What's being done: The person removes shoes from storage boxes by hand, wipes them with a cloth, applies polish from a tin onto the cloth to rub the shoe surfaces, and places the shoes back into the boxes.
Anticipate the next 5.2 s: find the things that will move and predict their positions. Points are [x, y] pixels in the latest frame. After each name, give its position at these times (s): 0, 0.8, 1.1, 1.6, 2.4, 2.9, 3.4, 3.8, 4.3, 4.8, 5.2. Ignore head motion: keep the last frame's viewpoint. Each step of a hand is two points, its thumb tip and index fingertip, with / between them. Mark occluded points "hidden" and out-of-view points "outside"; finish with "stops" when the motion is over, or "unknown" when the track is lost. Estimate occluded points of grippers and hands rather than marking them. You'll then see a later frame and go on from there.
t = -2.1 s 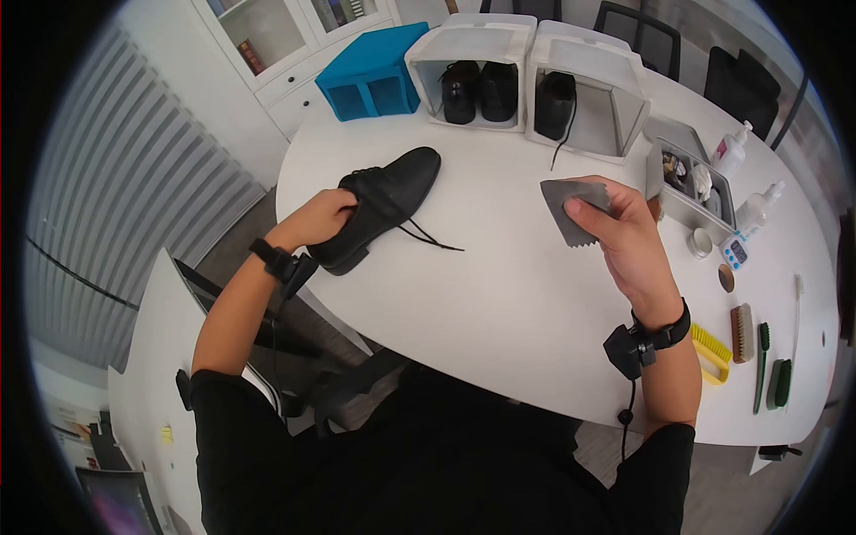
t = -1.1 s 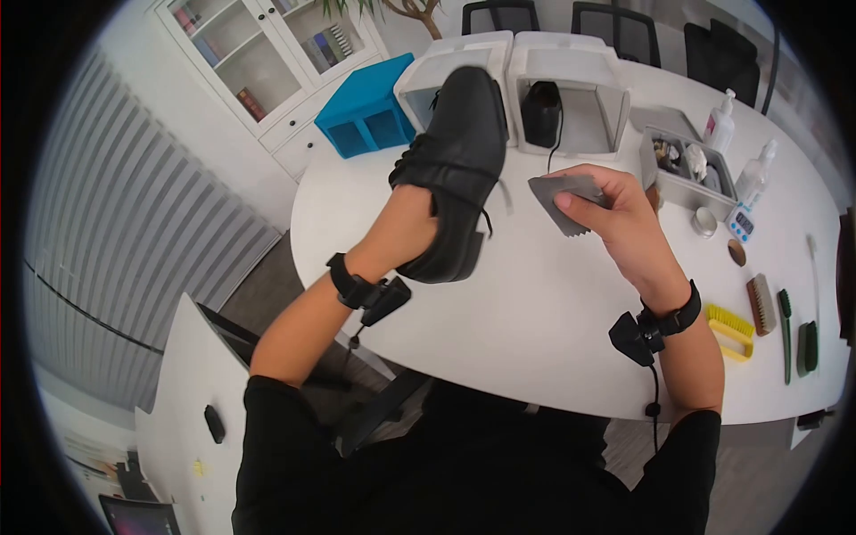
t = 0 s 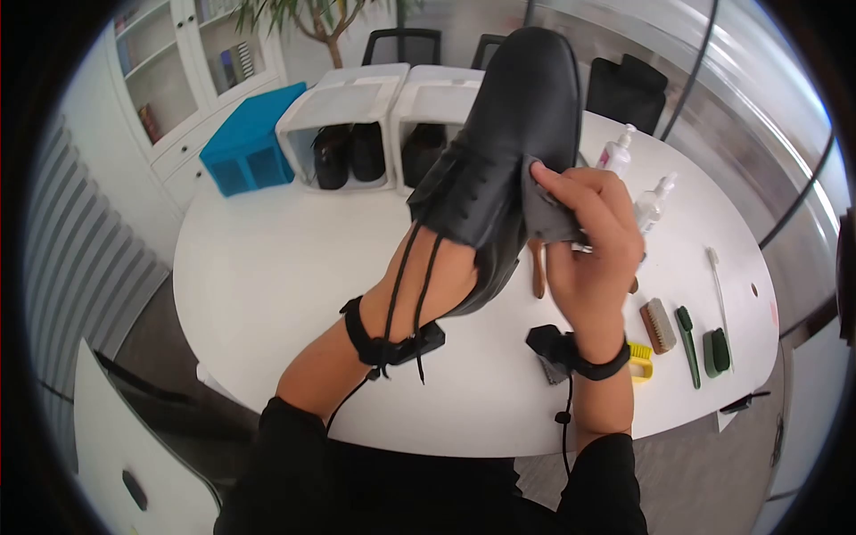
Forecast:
black leather lace-up shoe: [498, 167] [512, 188] [522, 183] [519, 185] [510, 206] [514, 213] [497, 196] [479, 182] [449, 159] [470, 174] [455, 176]
gray polishing cloth: [548, 211] [565, 208] [616, 196] [627, 201] [552, 219] [612, 189] [590, 213] [561, 225] [509, 271] [570, 223] [529, 247]
left hand: [507, 229]/[512, 178] [498, 256]/[509, 230] [478, 257]/[491, 231] [467, 275]/[478, 237] [480, 274]/[494, 238] [463, 279]/[479, 238] [471, 287]/[485, 238] [466, 265]/[470, 215] [446, 242]/[444, 191] [461, 264]/[463, 215] [468, 261]/[467, 203]
right hand: [566, 225]/[544, 175] [581, 224]/[555, 174] [622, 203]/[618, 154] [626, 219]/[623, 159] [582, 238]/[553, 190] [618, 211]/[610, 157] [601, 232]/[583, 174] [578, 244]/[557, 186] [544, 283]/[503, 235] [580, 238]/[563, 178] [550, 263]/[523, 203]

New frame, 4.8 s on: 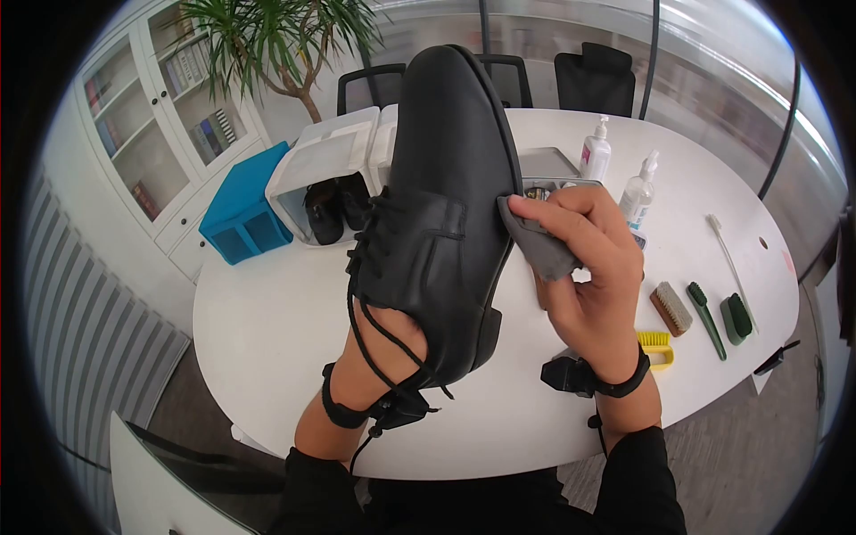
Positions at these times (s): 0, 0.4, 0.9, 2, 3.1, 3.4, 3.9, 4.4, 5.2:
black leather lace-up shoe: [441, 214] [425, 221] [405, 213] [450, 222] [421, 210] [413, 215] [446, 212] stops
gray polishing cloth: [539, 243] [504, 275] [487, 298] [542, 242] [502, 296] [512, 291] [504, 293] [518, 285] [500, 299]
left hand: [451, 300]/[443, 254] [454, 298]/[441, 244] [436, 287]/[417, 235] [467, 308]/[465, 262] [444, 284]/[426, 235] [432, 276]/[421, 233] [458, 284]/[453, 227] [459, 285]/[457, 232] [465, 285]/[454, 235]
right hand: [555, 253]/[519, 203] [531, 284]/[488, 236] [522, 306]/[468, 266] [559, 255]/[529, 200] [534, 302]/[482, 267] [539, 300]/[491, 263] [531, 301]/[478, 259] [537, 302]/[487, 259] [529, 308]/[471, 269]

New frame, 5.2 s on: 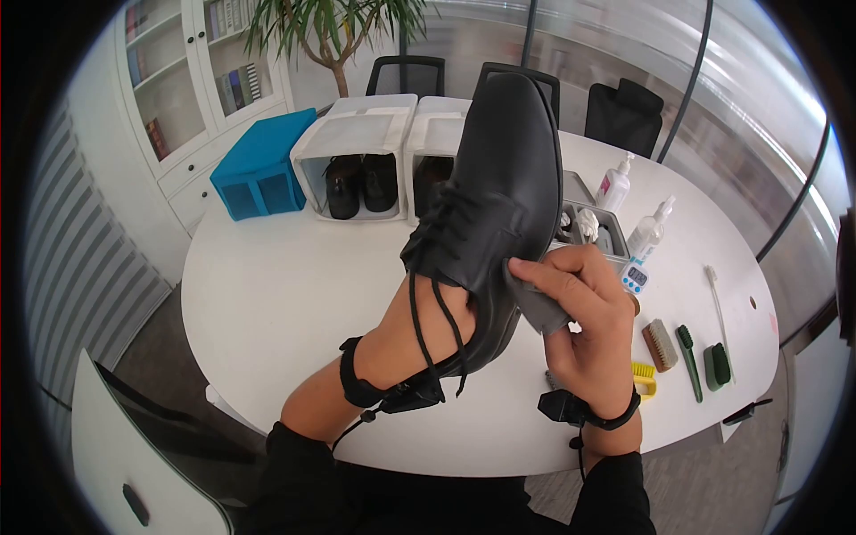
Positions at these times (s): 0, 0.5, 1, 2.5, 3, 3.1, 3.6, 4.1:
black leather lace-up shoe: [492, 214] [449, 203] [462, 208] [382, 206] [374, 217] [375, 215] [377, 216] [377, 194]
gray polishing cloth: [538, 302] [514, 337] [517, 321] [518, 311] [495, 333] [504, 319] [518, 311] [509, 322]
left hand: [497, 284]/[498, 235] [472, 257]/[467, 215] [476, 276]/[479, 238] [396, 210]/[404, 191] [353, 204]/[362, 176] [341, 202]/[354, 175] [320, 210]/[333, 182] [403, 242]/[380, 198]
right hand: [559, 315]/[521, 269] [543, 342]/[497, 308] [534, 323]/[488, 284] [531, 320]/[494, 275] [526, 343]/[479, 298] [531, 332]/[490, 287] [545, 319]/[517, 271] [537, 331]/[500, 288]

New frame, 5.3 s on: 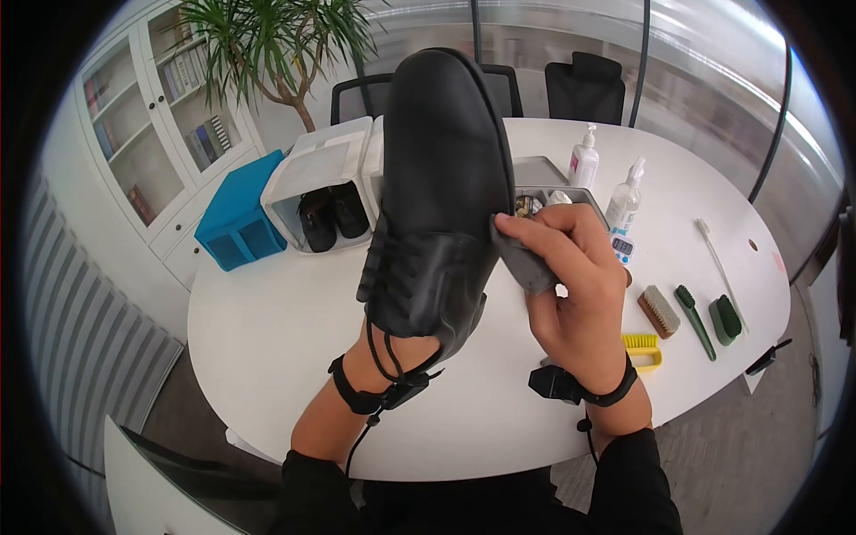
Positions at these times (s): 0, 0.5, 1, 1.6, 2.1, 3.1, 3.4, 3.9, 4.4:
black leather lace-up shoe: [439, 214] [445, 216] [427, 214] [428, 211] [436, 210] [441, 215] [427, 210] [395, 216] [355, 239]
gray polishing cloth: [524, 261] [544, 257] [524, 256] [502, 286] [490, 301] [481, 322] [487, 325] [470, 336] [439, 365]
left hand: [462, 292]/[462, 258] [465, 294]/[463, 257] [470, 286]/[469, 248] [466, 285]/[461, 251] [462, 294]/[455, 250] [458, 296]/[458, 256] [452, 289]/[452, 249] [445, 283]/[436, 240] [373, 251]/[381, 239]
right hand: [545, 270]/[513, 221] [556, 267]/[527, 217] [547, 267]/[512, 220] [524, 294]/[481, 253] [509, 312]/[459, 271] [488, 322]/[444, 290] [499, 330]/[449, 296] [488, 333]/[431, 298] [476, 365]/[406, 336]

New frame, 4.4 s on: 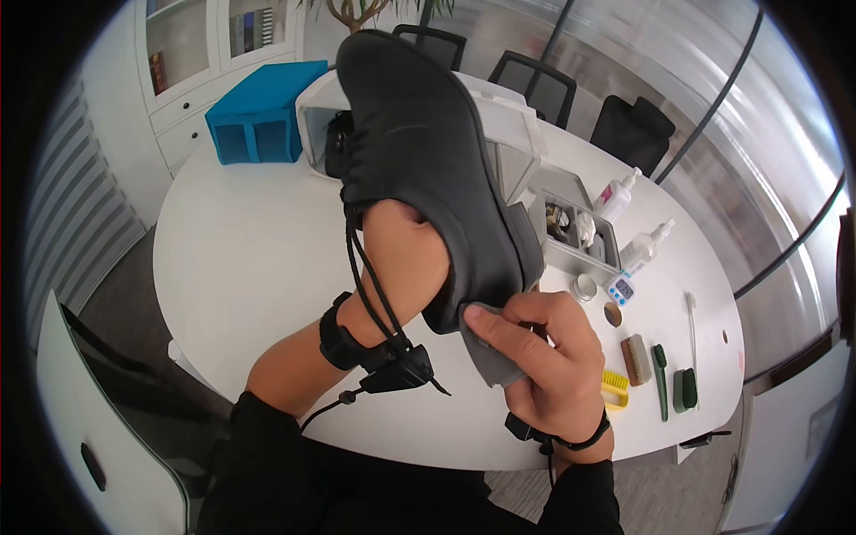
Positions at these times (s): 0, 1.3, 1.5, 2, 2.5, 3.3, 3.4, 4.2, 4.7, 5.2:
black leather lace-up shoe: [435, 181] [403, 211] [396, 205] [418, 216] [425, 213] [395, 197] [391, 192] [359, 184] [374, 178] [448, 187]
gray polishing cloth: [491, 353] [525, 359] [531, 324] [499, 329] [524, 304] [495, 328] [482, 338] [514, 331] [507, 335] [508, 387]
left hand: [452, 202]/[463, 193] [428, 221]/[417, 161] [434, 201]/[432, 167] [471, 220]/[475, 187] [434, 202]/[443, 173] [378, 182]/[391, 155] [387, 182]/[393, 154] [445, 241]/[427, 184] [426, 228]/[404, 182] [482, 243]/[482, 202]
right hand: [518, 362]/[475, 313] [538, 355]/[532, 319] [543, 328]/[546, 289] [511, 328]/[512, 289] [531, 315]/[540, 260] [510, 339]/[497, 286] [503, 341]/[482, 293] [514, 329]/[501, 289] [524, 331]/[508, 292] [510, 380]/[528, 352]

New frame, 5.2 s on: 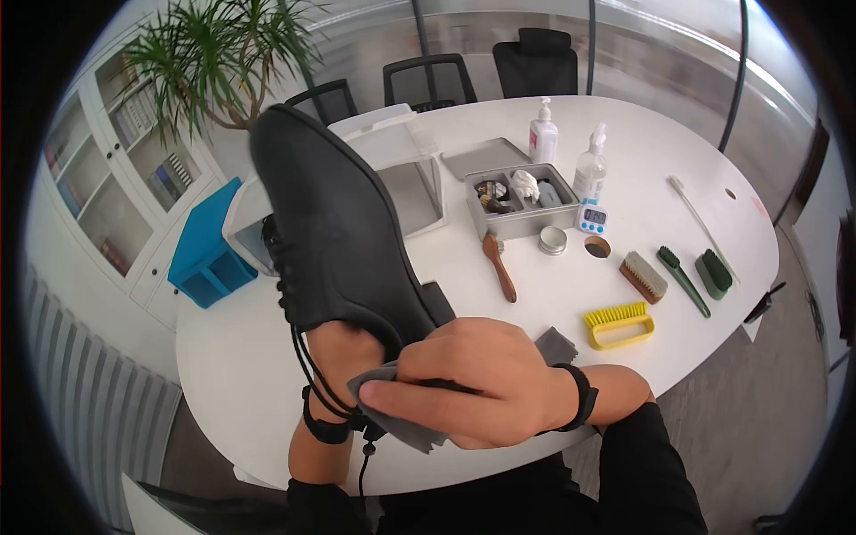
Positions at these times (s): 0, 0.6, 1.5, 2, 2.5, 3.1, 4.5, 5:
black leather lace-up shoe: [341, 247] [440, 275] [404, 215] [422, 220] [423, 203] [435, 193] stops
gray polishing cloth: [396, 415] [409, 443] [399, 414] [393, 353] [395, 356] [382, 353] [382, 387] [370, 409]
black leather lace-up shoe: [362, 201] [362, 201] [362, 201] [362, 201] [362, 201] [370, 209] [382, 271] [374, 268]
left hand: [370, 286]/[354, 252] [425, 259]/[424, 238] [399, 211]/[394, 212] [393, 237]/[388, 230] [400, 222]/[396, 201] [373, 216]/[365, 195] [381, 294]/[383, 284] [380, 281]/[376, 279]
right hand: [416, 402]/[378, 384] [439, 429]/[419, 408] [439, 424]/[420, 398] [438, 387]/[439, 362] [437, 390]/[422, 357] [425, 388]/[407, 357] [420, 418]/[405, 390] [413, 438]/[413, 422]

